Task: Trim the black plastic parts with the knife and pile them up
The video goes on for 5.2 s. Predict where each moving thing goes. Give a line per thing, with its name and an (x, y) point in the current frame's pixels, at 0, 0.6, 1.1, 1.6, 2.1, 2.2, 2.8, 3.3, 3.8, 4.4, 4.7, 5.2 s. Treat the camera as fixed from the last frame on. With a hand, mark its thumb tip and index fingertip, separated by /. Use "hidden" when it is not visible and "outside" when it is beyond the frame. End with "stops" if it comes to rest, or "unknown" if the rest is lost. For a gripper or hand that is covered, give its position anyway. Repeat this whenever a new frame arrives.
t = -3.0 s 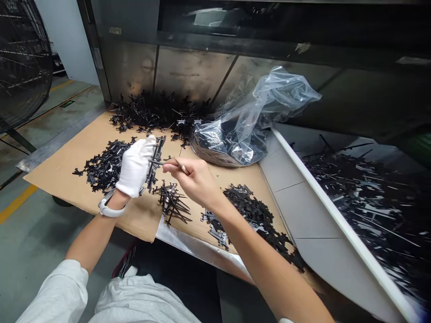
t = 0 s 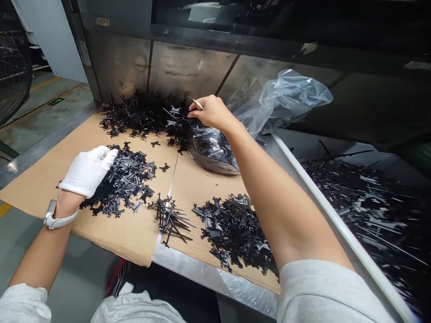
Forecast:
metal utility knife: (198, 105) (193, 129) (214, 163) (180, 136) (180, 123) (173, 126) (181, 123) (185, 113) (217, 132) (197, 158) (184, 167) (183, 169)
black plastic sprue with parts: (176, 117) (179, 137) (172, 150) (168, 143) (170, 122) (169, 129) (174, 118) (169, 122) (178, 125) (167, 158) (152, 165) (154, 160)
left hand: (115, 152)/(110, 162) (177, 146)/(175, 145) (163, 148)/(167, 143) (162, 144)/(168, 134) (161, 124)/(160, 125) (164, 126)/(163, 133) (170, 122)/(166, 133) (166, 113)/(163, 126) (172, 107)/(165, 124) (156, 158)/(153, 167) (129, 152)/(131, 153) (120, 146)/(128, 155)
right hand: (189, 115)/(189, 110) (187, 138)/(187, 138) (194, 152)/(196, 155) (179, 142)/(173, 139) (180, 124)/(174, 126) (179, 127)/(173, 128) (177, 123)/(170, 128) (183, 114)/(175, 109) (191, 114)/(189, 122) (183, 154)/(170, 158) (163, 165)/(166, 178) (157, 165)/(153, 173)

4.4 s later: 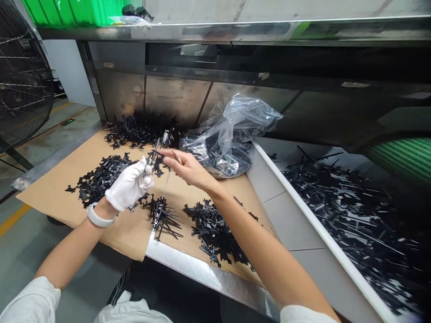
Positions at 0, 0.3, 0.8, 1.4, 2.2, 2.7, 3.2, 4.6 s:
metal utility knife: (176, 158) (168, 165) (168, 168) (182, 202) (191, 162) (167, 171) (153, 166) (149, 178)
black plastic sprue with parts: (155, 159) (145, 166) (146, 162) (159, 188) hidden hidden hidden hidden
black plastic sprue with parts: (178, 170) (178, 170) (178, 170) (178, 170) (176, 171) (140, 163) (131, 165) (131, 166)
left hand: (147, 160)/(144, 166) (127, 157)/(130, 158) (120, 152)/(127, 160) (123, 159)/(122, 163) (112, 154)/(112, 152) (110, 143)/(121, 156) (126, 149)/(126, 160) (123, 148)/(126, 155)
right hand: (165, 154)/(158, 159) (151, 163)/(155, 175) (148, 164)/(146, 172) (167, 194)/(158, 193) (184, 169)/(188, 171) (145, 165)/(154, 170) (137, 166)/(140, 177) (145, 172)/(136, 174)

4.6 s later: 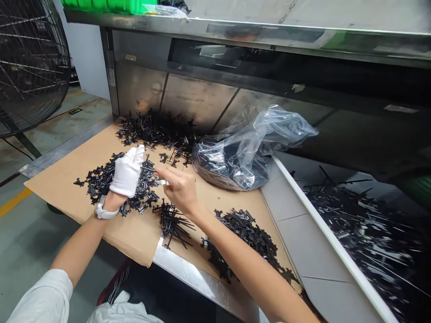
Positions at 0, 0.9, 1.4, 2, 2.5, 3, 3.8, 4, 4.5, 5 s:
metal utility knife: (163, 182) (185, 150) (185, 162) (171, 178) (185, 177) (170, 164) (195, 178) (197, 191) (191, 140) (202, 142)
black plastic sprue with parts: (147, 169) (187, 191) stops
black plastic sprue with parts: (170, 158) (173, 157) (159, 159) (145, 169) (163, 167) (139, 159) (169, 173) (181, 190) stops
left hand: (139, 147)/(141, 156) (121, 148)/(117, 160) (134, 136)/(141, 153) (143, 144)/(142, 157) (131, 156)/(131, 153) (117, 135)/(132, 155) (131, 150)/(129, 159) (127, 157)/(124, 158) (121, 147)/(112, 143) (125, 149)/(116, 146)
right hand: (160, 176)/(149, 176) (180, 153)/(181, 148) (165, 152)/(169, 159) (153, 175)/(159, 187) (166, 164)/(164, 172) (151, 159)/(149, 168) (177, 178)/(174, 183) (193, 190)/(188, 194) (188, 145)/(192, 140) (194, 124)/(200, 123)

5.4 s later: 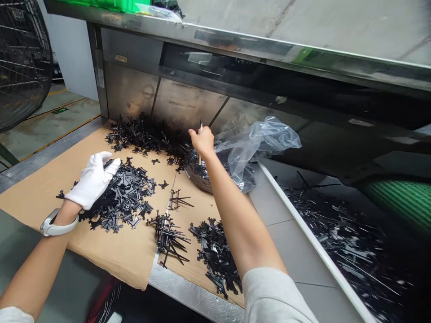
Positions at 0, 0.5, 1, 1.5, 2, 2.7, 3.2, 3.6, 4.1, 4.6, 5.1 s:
metal utility knife: (201, 139) (160, 127) (166, 130) (139, 116) (173, 96) (197, 157) (235, 202) (229, 215) (207, 213) (194, 211) (210, 182)
black plastic sprue with parts: hidden hidden hidden (134, 124) (154, 110) (157, 172) (176, 208) (171, 222) (165, 224) (152, 185) (135, 176)
black plastic sprue with parts: hidden hidden hidden hidden hidden (173, 167) (199, 213) (191, 229) (185, 238) (174, 227) (196, 204)
right hand: (193, 131)/(195, 129) (158, 134)/(163, 131) (160, 136)/(164, 132) (135, 128)/(137, 119) (155, 98)/(156, 94) (168, 155)/(174, 156) (204, 202)/(204, 203) (207, 224)/(203, 223) (192, 224)/(186, 229) (185, 212)/(185, 221) (201, 188)/(207, 188)

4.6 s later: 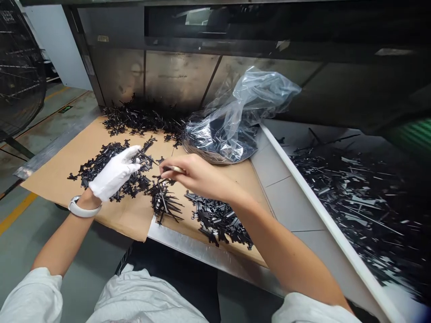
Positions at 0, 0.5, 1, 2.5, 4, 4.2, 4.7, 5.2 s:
metal utility knife: (175, 170) (203, 150) (157, 167) (136, 182) (201, 169) (218, 155) (145, 150) (136, 145)
black plastic sprue with parts: (143, 157) (125, 149) (134, 157) (127, 161) hidden hidden hidden hidden
black plastic sprue with parts: (162, 187) (186, 170) (186, 170) (186, 170) (192, 176) (199, 168) (142, 157) (123, 145)
left hand: (140, 165)/(140, 146) (130, 157)/(135, 159) (123, 154)/(131, 157) (125, 145)/(132, 155) (118, 145)/(112, 141) (112, 144)/(110, 143) (136, 144)/(137, 151) (103, 132)/(118, 144)
right hand: (167, 172)/(168, 178) (196, 158)/(200, 156) (138, 164)/(142, 171) (141, 170)/(128, 176) (198, 170)/(195, 174) (214, 160)/(204, 162) (153, 149)/(143, 153) (141, 146)/(132, 149)

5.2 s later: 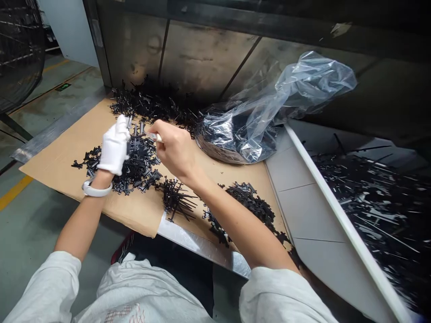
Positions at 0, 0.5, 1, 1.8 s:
metal utility knife: (154, 136) (168, 131) (154, 146) (196, 140)
black plastic sprue with parts: (137, 135) (150, 134) (126, 133) (177, 138)
left hand: (115, 117)/(130, 133) (123, 127)/(118, 138) (119, 106)/(125, 131) (130, 124)/(128, 140)
right hand: (159, 138)/(148, 141) (167, 132)/(162, 135) (145, 133)/(135, 138) (188, 140)/(183, 147)

